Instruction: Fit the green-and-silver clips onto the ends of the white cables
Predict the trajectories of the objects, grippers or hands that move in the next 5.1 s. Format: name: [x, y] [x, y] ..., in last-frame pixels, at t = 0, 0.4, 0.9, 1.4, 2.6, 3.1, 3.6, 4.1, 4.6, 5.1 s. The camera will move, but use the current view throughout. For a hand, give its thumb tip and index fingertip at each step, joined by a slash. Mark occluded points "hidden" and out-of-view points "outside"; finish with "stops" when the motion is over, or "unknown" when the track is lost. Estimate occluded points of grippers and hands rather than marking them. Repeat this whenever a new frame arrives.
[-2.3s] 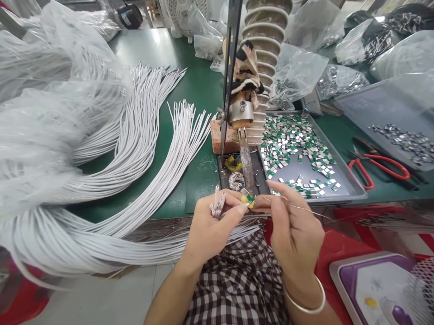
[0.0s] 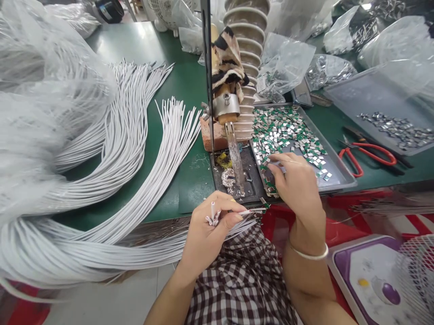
bunch of white cables: [214, 218] [212, 211] [212, 208] [208, 205] [209, 200] [205, 203] [206, 202] [220, 210] [237, 234] [217, 230]
thin solder wire: [297, 163] [297, 179] [287, 205] [288, 209] [293, 212] [291, 217] [293, 218] [294, 209] [292, 237] [295, 226]
green-and-silver clip: hidden [263, 182] [247, 195] [247, 193] [244, 191] [240, 192] [240, 191] [248, 197] hidden hidden
left hand: [241, 209]/[247, 214] [236, 204]/[239, 212] [236, 200]/[241, 211] [232, 198]/[239, 211] [233, 198]/[237, 211] [236, 201]/[232, 216] [236, 201]/[233, 216] [243, 207]/[244, 222] [257, 242]/[248, 244] [238, 218]/[246, 238]
right hand: [270, 165]/[266, 163] [264, 181]/[262, 179] [253, 196]/[247, 196] [257, 199]/[252, 195] [262, 198]/[256, 194] [252, 203]/[249, 200] [254, 205]/[251, 199] [255, 198]/[253, 193] [245, 224]/[240, 223] [251, 220]/[243, 228]

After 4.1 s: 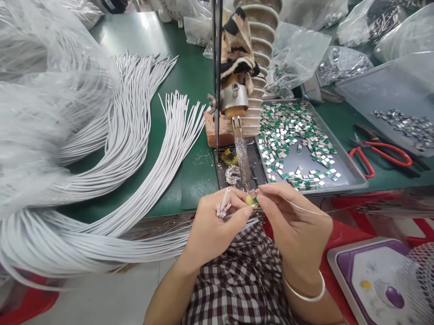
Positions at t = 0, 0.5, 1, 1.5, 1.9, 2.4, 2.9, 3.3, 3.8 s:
bunch of white cables: [223, 208] [240, 233] [220, 228] [218, 219] [216, 209] [213, 207] [211, 204] [212, 207] [212, 198]
thin solder wire: [302, 209] [300, 239] [303, 228] [312, 166] [308, 198] [300, 212] [305, 230] [308, 216] [315, 236]
green-and-silver clip: hidden hidden hidden hidden [261, 196] [252, 197] [252, 190] [252, 193] [247, 189]
left hand: [248, 206]/[248, 221] [261, 242]/[252, 244] [242, 216]/[250, 237] [247, 217]/[249, 216] [237, 201]/[245, 213] [237, 200]/[244, 212] [236, 195]/[244, 209] [237, 200]/[242, 210] [241, 197]/[239, 212]
right hand: [260, 197]/[259, 191] [249, 223]/[245, 222] [256, 219]/[248, 227] [280, 169]/[281, 174] [267, 190]/[267, 190] [261, 198]/[255, 197] [261, 198]/[254, 195] [269, 199]/[259, 205] [265, 204]/[263, 199]

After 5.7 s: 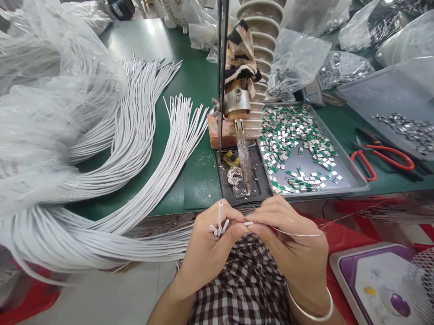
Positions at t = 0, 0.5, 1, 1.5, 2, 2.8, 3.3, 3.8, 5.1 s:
bunch of white cables: [220, 227] [220, 222] [224, 215] [220, 204] [216, 204] [216, 198] [226, 205] [214, 196] [220, 200]
thin solder wire: [298, 235] [294, 220] [304, 160] [299, 201] [296, 213] [303, 222] [297, 206] [297, 218] [298, 214]
left hand: [242, 219]/[243, 227] [244, 215]/[245, 230] [246, 214]/[248, 216] [236, 198]/[245, 208] [238, 201]/[244, 211] [238, 195]/[245, 209] [245, 204]/[248, 215] [241, 196]/[240, 212] [244, 204]/[241, 218]
right hand: [249, 220]/[246, 223] [256, 217]/[250, 228] [275, 163]/[276, 165] [258, 196]/[260, 193] [252, 202]/[255, 202] [260, 201]/[257, 196] [261, 194]/[257, 204] [262, 197]/[257, 194] [264, 199]/[256, 191]

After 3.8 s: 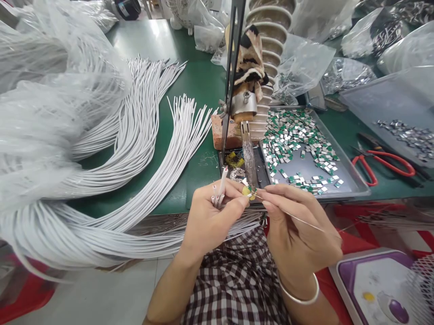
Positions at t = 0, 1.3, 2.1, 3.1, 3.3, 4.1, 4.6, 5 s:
bunch of white cables: [218, 197] [224, 201] [235, 243] [225, 229] [223, 223] [223, 207] [216, 203] [215, 210]
thin solder wire: [301, 220] [302, 217] [278, 262] [300, 216] [309, 169] [304, 209] [302, 220] [309, 223]
left hand: [244, 198]/[244, 213] [247, 206]/[244, 219] [241, 281]/[248, 206] [254, 222]/[253, 229] [249, 219]/[253, 223] [246, 200]/[251, 209] [242, 197]/[247, 206] [243, 201]/[247, 212]
right hand: [266, 199]/[262, 196] [268, 202]/[260, 192] [231, 243]/[226, 251] [268, 208]/[262, 224] [281, 174]/[281, 174] [262, 196]/[258, 194] [262, 200]/[260, 197] [271, 207]/[264, 205]

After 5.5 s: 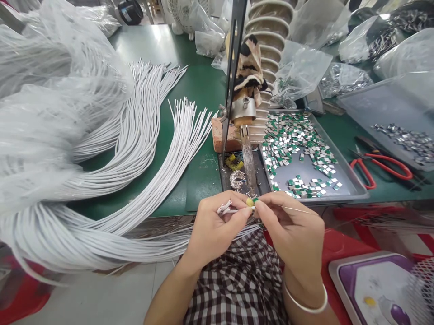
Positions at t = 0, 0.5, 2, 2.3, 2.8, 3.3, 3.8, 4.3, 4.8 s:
bunch of white cables: [224, 209] [215, 202] [238, 243] [228, 240] [228, 226] [221, 220] [221, 208] [217, 207] [215, 208]
thin solder wire: [298, 210] [300, 223] [282, 261] [312, 258] [299, 218] [313, 167] [297, 209] [311, 213] [301, 221]
left hand: [248, 208]/[249, 219] [246, 198]/[244, 208] [260, 301]/[246, 211] [253, 230]/[255, 235] [251, 220]/[252, 230] [245, 215]/[247, 218] [245, 200]/[247, 210] stops
right hand: [259, 202]/[256, 207] [263, 203]/[260, 199] [236, 243]/[230, 250] [261, 234]/[253, 234] [266, 221]/[260, 236] [277, 169]/[280, 173] [257, 201]/[256, 200] [276, 199]/[270, 193] [264, 208]/[260, 203]

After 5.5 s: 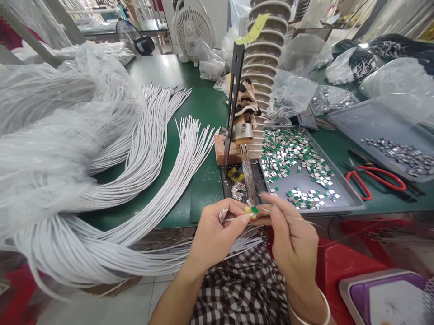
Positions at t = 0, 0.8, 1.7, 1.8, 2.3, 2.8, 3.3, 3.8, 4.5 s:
bunch of white cables: [223, 216] [220, 213] [237, 251] [230, 248] [222, 239] [224, 233] [225, 221] [222, 220] [221, 217]
thin solder wire: [298, 218] [300, 234] [290, 267] [298, 262] [293, 244] [299, 182] [298, 218] [301, 232] [304, 241]
left hand: [248, 216]/[247, 225] [248, 213]/[242, 222] [261, 284]/[256, 225] [261, 262]/[257, 242] [249, 235]/[250, 244] [248, 232]/[254, 234] [245, 215]/[249, 226] [244, 213]/[248, 222] [245, 211]/[250, 221]
right hand: [267, 210]/[255, 210] [268, 217]/[262, 212] [242, 249]/[235, 254] [248, 243]/[247, 249] [257, 238]/[248, 241] [276, 187]/[272, 192] [263, 211]/[262, 210] [269, 214]/[259, 200] [265, 216]/[260, 212]

